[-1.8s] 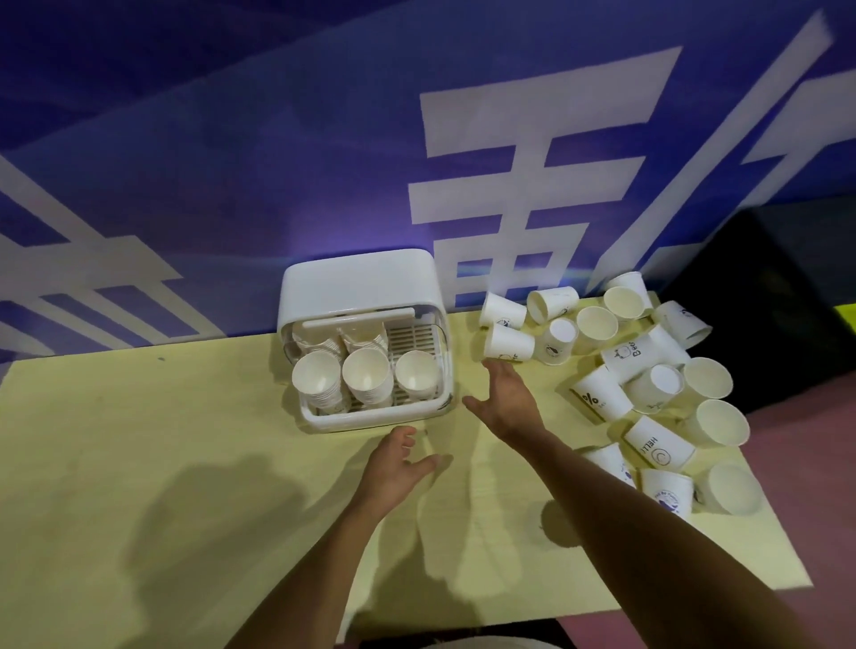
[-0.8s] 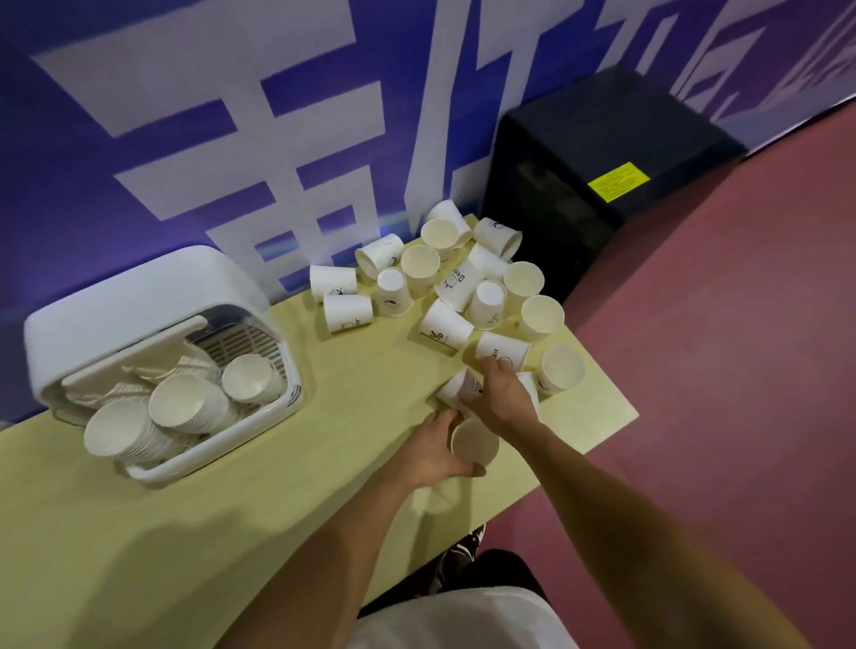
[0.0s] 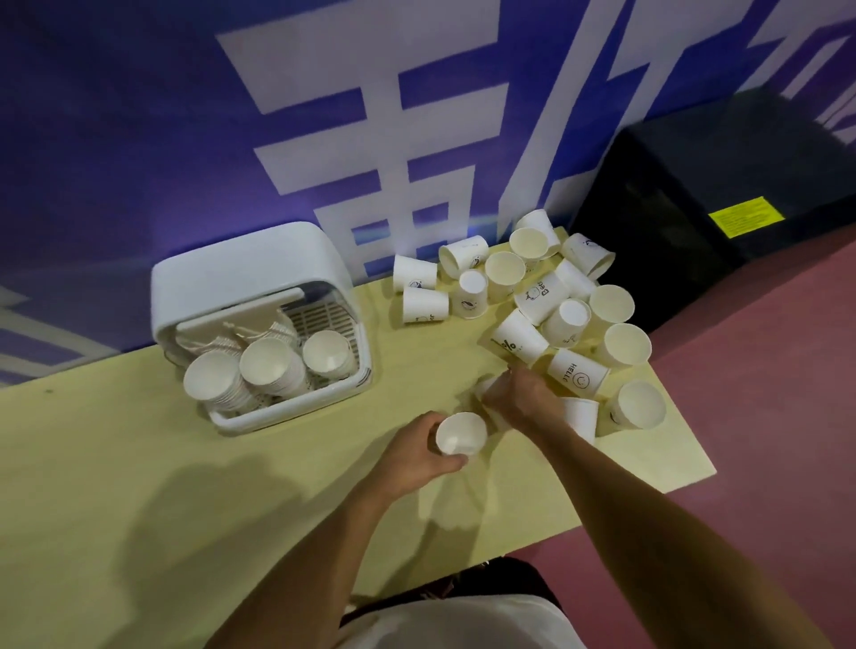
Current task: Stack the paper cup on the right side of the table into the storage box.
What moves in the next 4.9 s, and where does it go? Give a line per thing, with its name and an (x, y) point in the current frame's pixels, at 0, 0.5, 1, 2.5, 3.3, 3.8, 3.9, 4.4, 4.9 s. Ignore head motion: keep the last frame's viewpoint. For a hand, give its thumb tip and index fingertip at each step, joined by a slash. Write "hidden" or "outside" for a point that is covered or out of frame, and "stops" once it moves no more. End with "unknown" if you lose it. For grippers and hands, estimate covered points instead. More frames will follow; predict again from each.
white paper cup: (460, 435) (363, 432) (307, 446) (329, 351) (313, 339) (327, 352) stops
white paper cup: (492, 395) (340, 331) (303, 348) (296, 362) hidden hidden hidden hidden hidden
left hand: (466, 461)/(453, 427) (371, 452)/(354, 427) (317, 464)/(296, 439) (329, 441)/(318, 428) (314, 468)/(309, 459) (330, 458)/(325, 449) (343, 453)/(337, 444) (441, 436)/(434, 424) (541, 430)/(524, 412)
right hand: (493, 391)/(504, 384) (336, 351)/(357, 305) (300, 366)/(320, 316) (313, 378)/(340, 332) (295, 363)/(320, 318) (339, 370)/(366, 324) (357, 369)/(385, 326) (475, 373)/(503, 343) (589, 381)/(613, 360)

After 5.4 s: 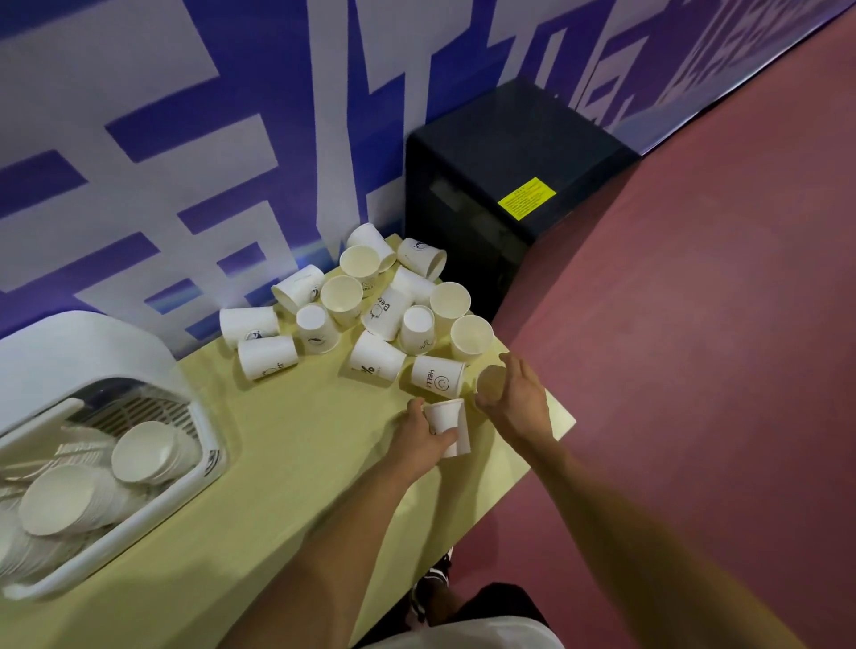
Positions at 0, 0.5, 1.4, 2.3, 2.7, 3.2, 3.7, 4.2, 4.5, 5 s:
white paper cup: (491, 385) (491, 377) (306, 417) (46, 504) (45, 492) (28, 502) (36, 517) stops
white paper cup with blue logo: (448, 427) (443, 430) (269, 505) (127, 599) (135, 579) (139, 576) (149, 558) (168, 507) (153, 466) (121, 443)
left hand: (457, 429)/(423, 399) (452, 429)/(414, 396) (276, 507)/(227, 479) (133, 615)/(92, 591) (139, 595)/(101, 567) (141, 597)/(112, 585) (150, 577)/(134, 564) (173, 533)/(149, 510) (185, 536)/(158, 518) (167, 560)/(148, 548)
right hand: (477, 398)/(502, 360) (475, 386)/(500, 356) (297, 432)/(324, 380) (94, 501)/(89, 430) (102, 480)/(86, 416) (95, 486)/(84, 419) (121, 487)/(131, 473) (118, 534)/(158, 471) (104, 507)/(138, 435) (77, 488)/(93, 418)

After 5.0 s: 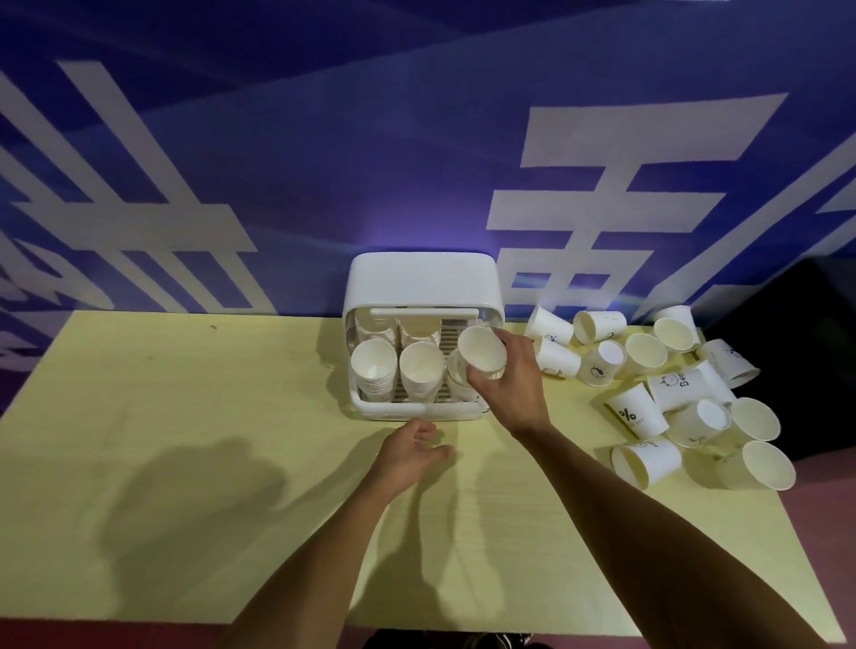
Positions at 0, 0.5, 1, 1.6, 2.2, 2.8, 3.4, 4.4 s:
white paper cup with blue logo: (480, 355) (467, 368) (466, 370) (466, 370) (466, 370) (466, 370) (466, 370) hidden
paper cup with HELLO smiley: (647, 463) (647, 463) (647, 463) (640, 460) (636, 460) (605, 449) (500, 433) (427, 437)
white paper cup: (760, 466) (760, 466) (760, 466) (762, 460) (756, 462) (725, 440) (551, 360) (468, 367)
left hand: (453, 449)/(436, 431) (438, 451)/(425, 436) (505, 450)/(484, 432) (656, 487)/(623, 439) (659, 483)/(631, 434) (624, 467)/(594, 419) (506, 452)/(480, 411) (432, 442)/(410, 415)
right hand: (464, 365)/(492, 330) (456, 387)/(482, 348) (548, 408)/(579, 380) (736, 466)/(794, 450) (743, 461)/(799, 461) (708, 441)/(746, 431) (531, 368)/(567, 335) (461, 386)/(480, 350)

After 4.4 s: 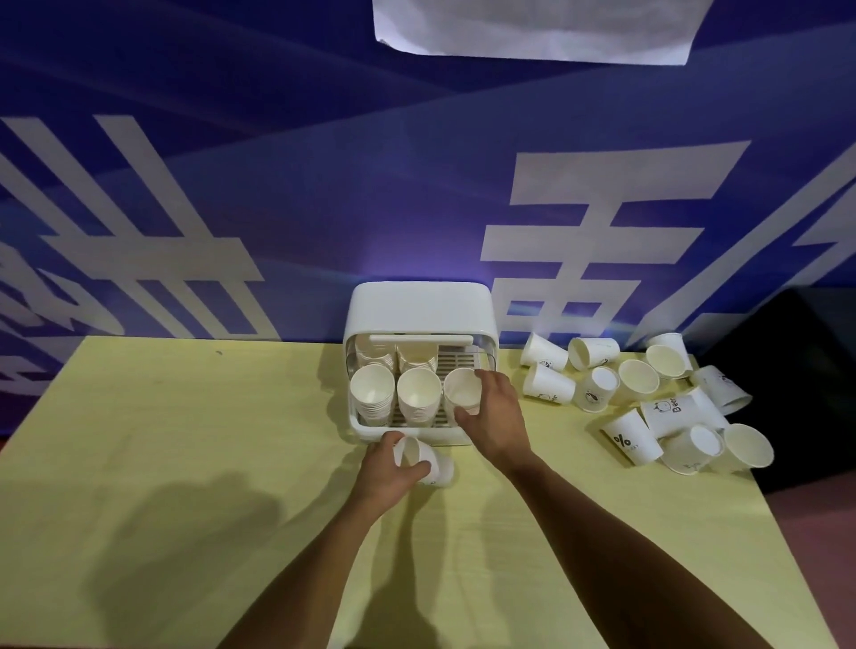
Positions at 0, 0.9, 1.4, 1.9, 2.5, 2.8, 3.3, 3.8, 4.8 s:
paper cup with HELLO smiley: (424, 462) (452, 433) (488, 377) (467, 385) (461, 394) stops
paper cup with percent sign: (631, 438) (631, 438) (631, 438) (631, 438) (631, 438) (631, 438) (631, 438) (626, 429) (613, 434)
white paper cup with black print: (548, 384) (548, 384) (548, 384) (548, 384) (548, 384) (548, 384) (548, 384) (555, 383) (554, 423)
left hand: (428, 466)/(407, 439) (452, 429)/(438, 421) (446, 454)/(437, 449) (423, 461)/(419, 460) (467, 462)/(462, 458) (514, 458)/(508, 454) (576, 439)/(563, 430) (571, 392)/(554, 365) (573, 426)/(544, 406)
right hand: (456, 410)/(474, 375) (447, 459)/(456, 413) (467, 398)/(500, 360) (448, 399)/(479, 363) (504, 420)/(534, 390) (558, 430)/(589, 405) (626, 446)/(651, 429) (633, 436)/(644, 430) (612, 446)/(636, 432)

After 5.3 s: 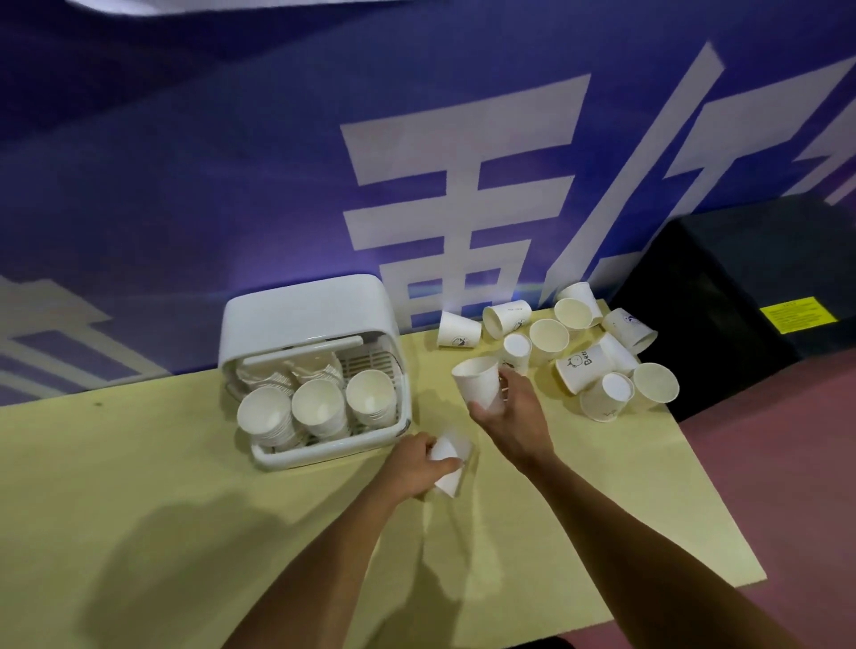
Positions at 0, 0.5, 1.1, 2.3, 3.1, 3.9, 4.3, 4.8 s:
paper cup with percent sign: (479, 383) (372, 372) (367, 393) (368, 393) hidden hidden hidden hidden
white paper cup with black print: (449, 463) (393, 472) (372, 471) (430, 395) (360, 375) (367, 394) stops
left hand: (461, 460)/(443, 458) (396, 467)/(383, 472) (374, 465)/(371, 472) (406, 422)/(414, 436) (356, 456)/(357, 460) (360, 466)/(364, 468) stops
right hand: (467, 405)/(491, 375) (357, 402)/(384, 361) (374, 412)/(397, 368) (426, 425)/(445, 383) (344, 399)/(371, 356) (350, 413)/(377, 374) (352, 417)/(381, 371) (368, 422)/(392, 384)

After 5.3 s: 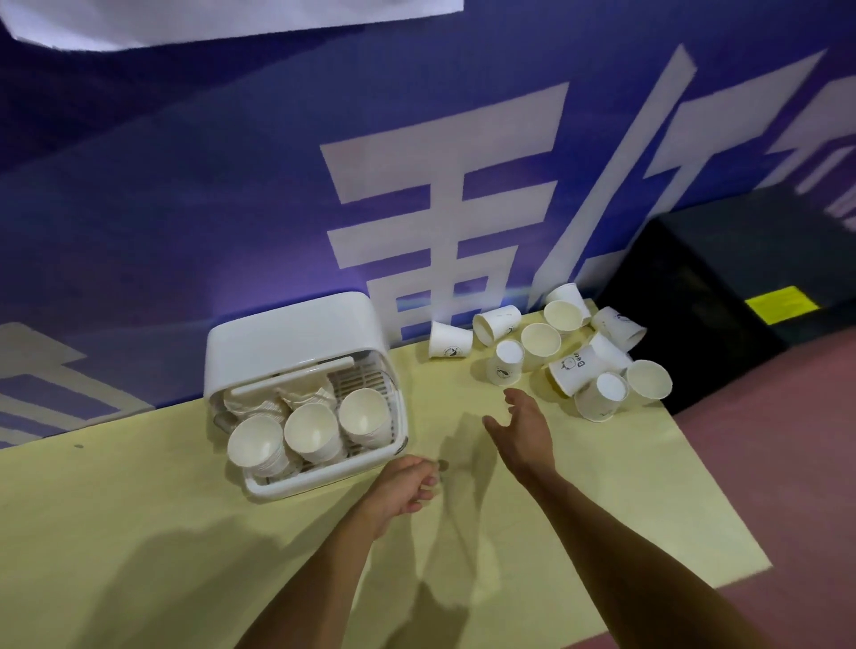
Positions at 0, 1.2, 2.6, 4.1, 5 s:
white paper cup: (601, 396) (607, 386) (502, 448) (368, 400) (351, 398)
white paper cup with small logo: (504, 361) (510, 358) (444, 474) (381, 512) (380, 500)
left hand: (435, 465)/(437, 469) (528, 366)/(508, 341) (440, 484)/(420, 473) (379, 541)/(371, 518) (382, 527)/(375, 509)
right hand: (485, 417)/(506, 392) (599, 402)/(606, 376) (508, 450)/(516, 432) (353, 431)/(379, 383) (342, 425)/(364, 379)

